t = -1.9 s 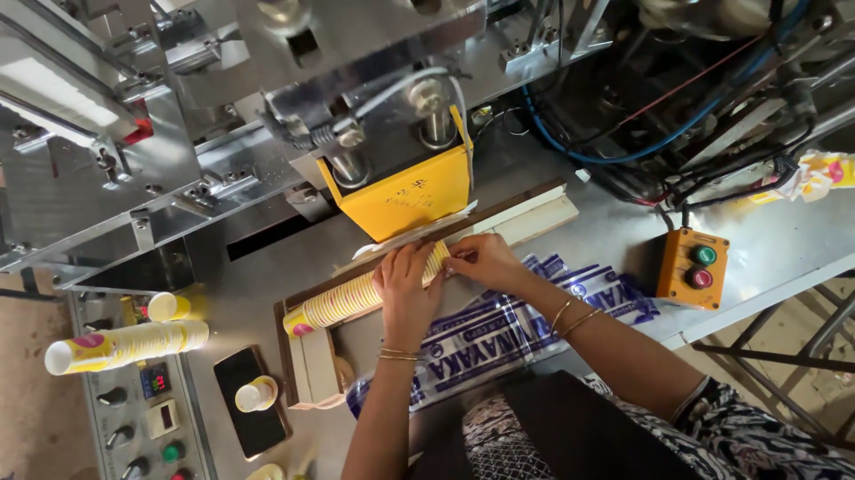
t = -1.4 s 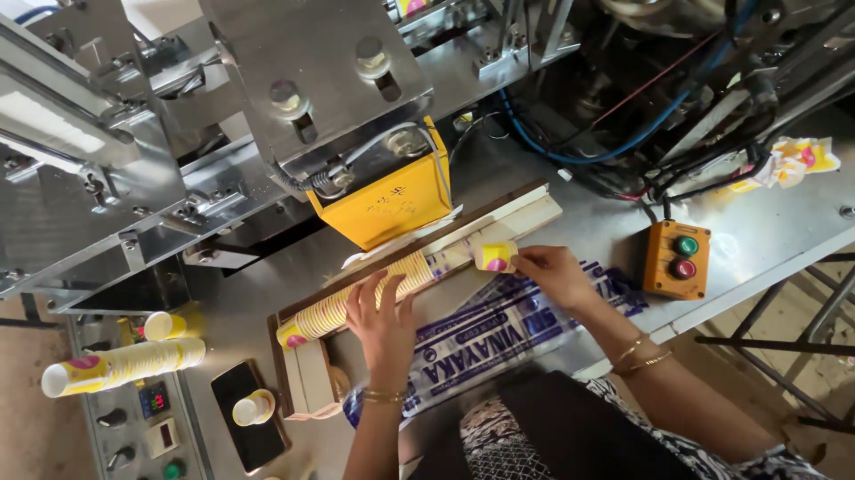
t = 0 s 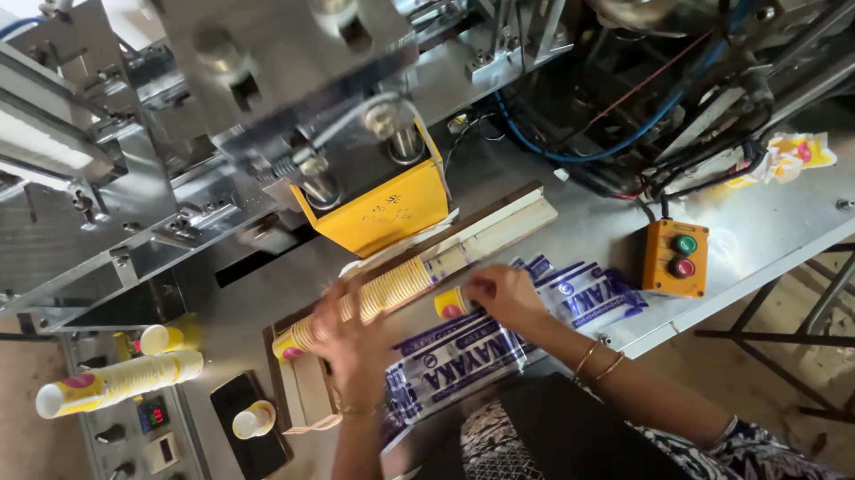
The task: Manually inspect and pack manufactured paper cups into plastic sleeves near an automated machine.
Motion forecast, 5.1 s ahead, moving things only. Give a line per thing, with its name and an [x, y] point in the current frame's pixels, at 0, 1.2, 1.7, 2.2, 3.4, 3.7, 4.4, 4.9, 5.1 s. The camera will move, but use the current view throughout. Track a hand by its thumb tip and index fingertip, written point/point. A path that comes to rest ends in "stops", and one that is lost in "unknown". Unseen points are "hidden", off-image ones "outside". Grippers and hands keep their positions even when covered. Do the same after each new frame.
long stack of yellow paper cups: [353, 308] [600, 305] [631, 279] [636, 307] [612, 353] [614, 356] [616, 357] stops
right hand: [463, 300]/[469, 291] [594, 235]/[594, 152] [629, 254]/[602, 171] [637, 261]/[601, 178] [631, 280]/[651, 162] [631, 285]/[642, 162] [636, 293]/[643, 164] [643, 293]/[657, 159] [641, 292]/[656, 157]

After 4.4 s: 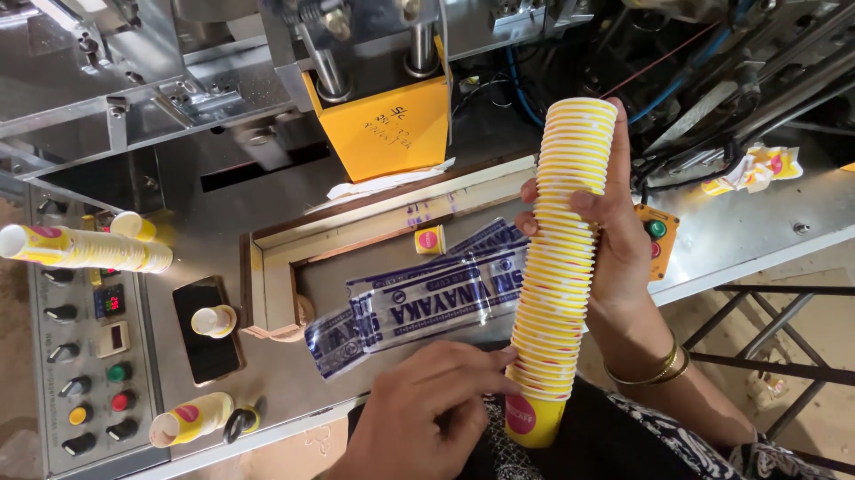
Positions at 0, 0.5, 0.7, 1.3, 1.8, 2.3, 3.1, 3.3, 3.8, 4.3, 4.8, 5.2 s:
long stack of yellow paper cups: [558, 272] [562, 271] [563, 270] [566, 271] [565, 272] [569, 274] [583, 277] [582, 281] [583, 287] [586, 292] [586, 301] [586, 305]
left hand: [469, 399]/[507, 385] [498, 376]/[517, 339] [498, 375]/[521, 337] [492, 362]/[527, 335] [505, 337]/[535, 297] [510, 344]/[541, 306] [527, 330]/[556, 278] [528, 343]/[559, 271] [524, 329]/[559, 283] [533, 335]/[561, 294] [528, 322]/[564, 274] [529, 334]/[563, 276]
right hand: [584, 205]/[611, 102] [590, 203]/[623, 96] [588, 202]/[623, 94] [593, 204]/[628, 90] [590, 206]/[627, 88] [593, 209]/[630, 85] [602, 214]/[652, 71] [603, 216]/[648, 72] [598, 226]/[650, 70] [627, 235]/[651, 74] [683, 239]/[655, 82] [679, 249]/[652, 92]

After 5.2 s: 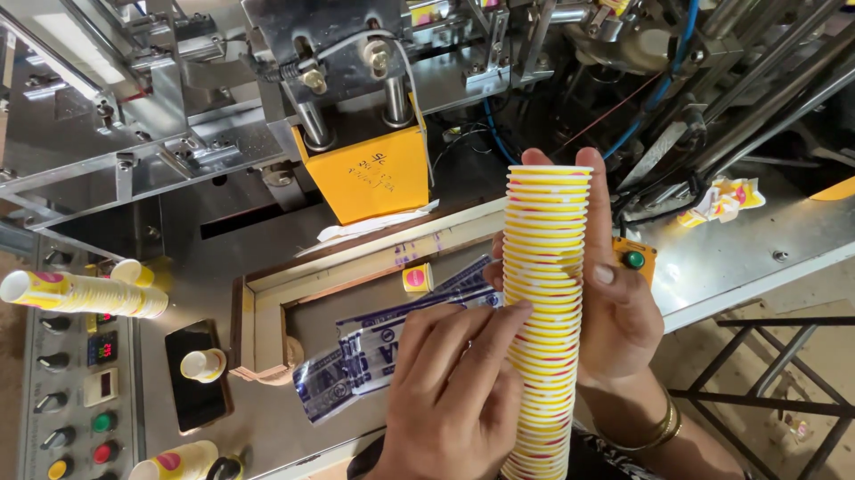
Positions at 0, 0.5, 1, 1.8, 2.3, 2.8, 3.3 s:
left hand: [494, 360]/[515, 303] [515, 332]/[522, 302] [512, 341]/[528, 302] [510, 314]/[525, 267] [521, 302]/[524, 264] [496, 291]/[513, 229] [494, 262]/[512, 217]
right hand: [606, 274]/[582, 147] [608, 279]/[590, 154] [612, 284]/[594, 156] [609, 296]/[587, 159] [596, 299]/[587, 159] [585, 307]/[581, 164] [581, 305]/[576, 166]

